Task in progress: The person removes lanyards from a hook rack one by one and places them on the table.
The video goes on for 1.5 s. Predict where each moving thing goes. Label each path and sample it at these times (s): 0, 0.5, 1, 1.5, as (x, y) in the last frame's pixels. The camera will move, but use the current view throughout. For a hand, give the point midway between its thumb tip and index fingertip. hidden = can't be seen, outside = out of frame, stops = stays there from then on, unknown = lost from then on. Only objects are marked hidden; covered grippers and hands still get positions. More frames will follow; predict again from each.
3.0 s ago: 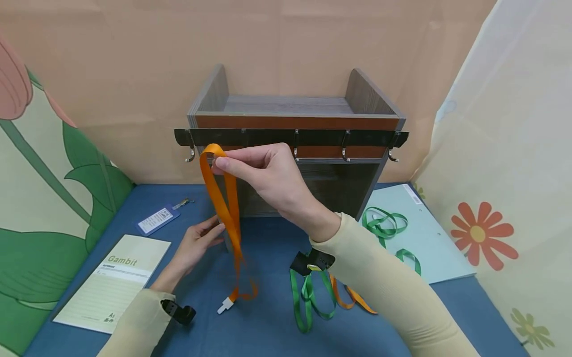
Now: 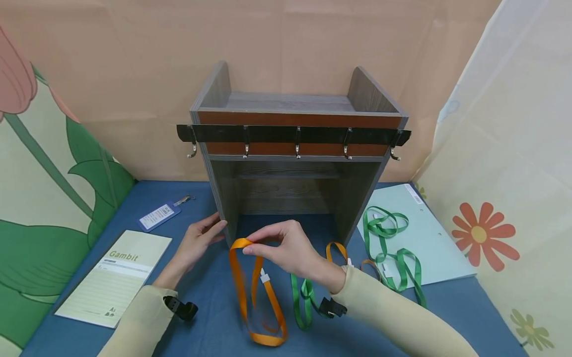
orange lanyard with white clip: (243, 296) (242, 313) (243, 317) (245, 317)
right hand: (242, 246) (254, 282) (256, 306) (260, 305)

